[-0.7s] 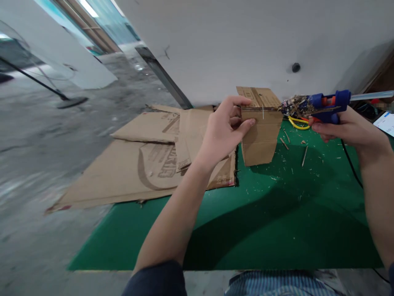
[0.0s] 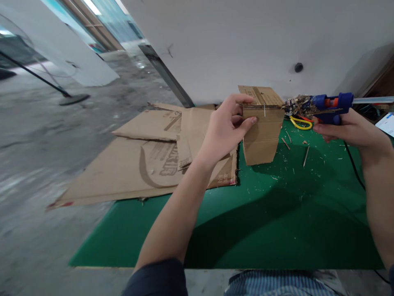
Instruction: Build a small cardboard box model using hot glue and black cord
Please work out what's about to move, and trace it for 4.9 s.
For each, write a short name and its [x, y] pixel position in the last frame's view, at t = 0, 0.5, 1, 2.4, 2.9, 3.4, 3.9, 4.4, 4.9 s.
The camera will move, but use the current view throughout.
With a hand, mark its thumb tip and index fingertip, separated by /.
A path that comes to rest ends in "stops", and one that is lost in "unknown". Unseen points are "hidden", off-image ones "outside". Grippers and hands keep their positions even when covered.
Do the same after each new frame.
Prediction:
blue hot glue gun: [322, 106] [326, 105] [328, 104] [326, 104] [326, 104] [326, 104] [323, 105] [312, 107] [309, 109]
right hand: [309, 130]/[314, 130] [313, 129]/[318, 127] [313, 128]/[317, 123] [312, 127]/[318, 125] [312, 128]/[319, 126] [312, 127]/[313, 123] [311, 129]/[317, 129] [297, 129]/[293, 120] [295, 132]/[294, 128]

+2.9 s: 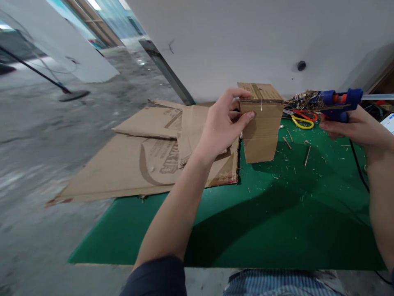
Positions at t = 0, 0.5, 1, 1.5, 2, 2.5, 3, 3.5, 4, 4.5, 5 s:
blue hot glue gun: [331, 102] [331, 103] [329, 103] [317, 105] [314, 108] [320, 103] [317, 107] [317, 106] [317, 106] [316, 106] [314, 108]
left hand: [252, 114]/[251, 97] [251, 114]/[250, 98] [254, 115]/[252, 98] [256, 115]/[254, 98] [256, 115]/[255, 97] [257, 117]/[255, 96] [262, 118]/[257, 103] stops
right hand: [316, 127]/[323, 125] [316, 126]/[317, 122] [315, 127]/[321, 128] [301, 128]/[297, 119] [299, 130]/[297, 127] [302, 127]/[304, 124] [306, 132]/[315, 132] [306, 131]/[320, 135] [305, 132]/[318, 136] [303, 135]/[309, 132] [304, 133]/[320, 140]

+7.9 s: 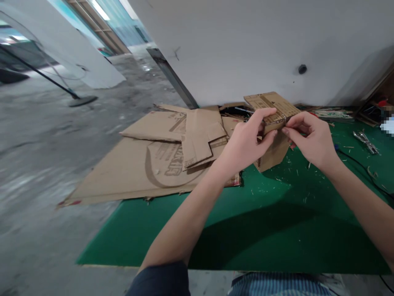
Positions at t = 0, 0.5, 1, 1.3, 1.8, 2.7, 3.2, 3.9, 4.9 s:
left hand: [269, 133]/[276, 114] [271, 134]/[278, 116] [277, 135]/[280, 116] [275, 134]/[279, 116] [276, 135]/[279, 117] [275, 133]/[277, 114] [274, 133]/[279, 115] [276, 133]/[277, 115] [277, 131]/[277, 114]
right hand: [280, 130]/[286, 130] [280, 130]/[290, 125] [285, 131]/[283, 112] [282, 127]/[288, 123] [286, 132]/[279, 117] [288, 120]/[283, 117] [294, 123]/[280, 119] [290, 124]/[283, 125] [288, 125]/[280, 125]

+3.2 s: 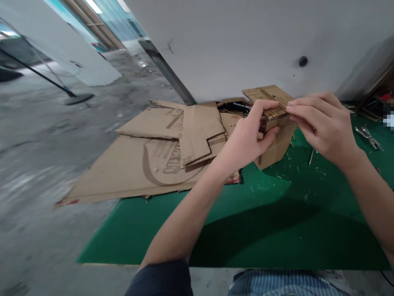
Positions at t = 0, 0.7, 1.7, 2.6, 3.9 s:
right hand: [295, 117]/[281, 114] [291, 119]/[284, 120] [290, 120]/[281, 120] [288, 120]/[279, 112] [291, 120]/[283, 121]

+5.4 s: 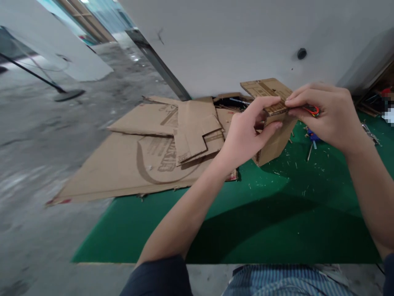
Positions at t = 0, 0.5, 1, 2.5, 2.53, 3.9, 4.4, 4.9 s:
small cardboard box model: [273, 123] [273, 121] [277, 119] [292, 136] [292, 136] [297, 136] [294, 136] [291, 137]
left hand: [281, 122]/[281, 103] [284, 127]/[280, 91] unknown
right hand: [294, 109]/[284, 113] [294, 111]/[282, 106] [287, 114]/[290, 85] [307, 101]/[311, 92] [307, 101]/[311, 92] [310, 97]/[317, 93] [307, 98]/[314, 92] [299, 100]/[307, 94]

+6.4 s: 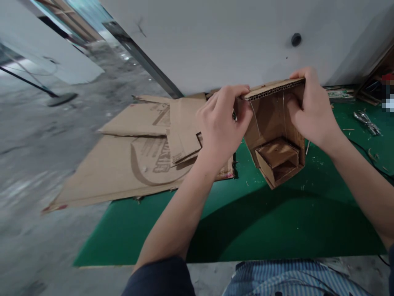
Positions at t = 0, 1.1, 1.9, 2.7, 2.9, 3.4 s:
right hand: [282, 99]/[286, 83] [246, 133]/[234, 105] [257, 109]/[246, 102] [269, 99]/[247, 104] [268, 99]/[249, 104] [247, 129]/[237, 106]

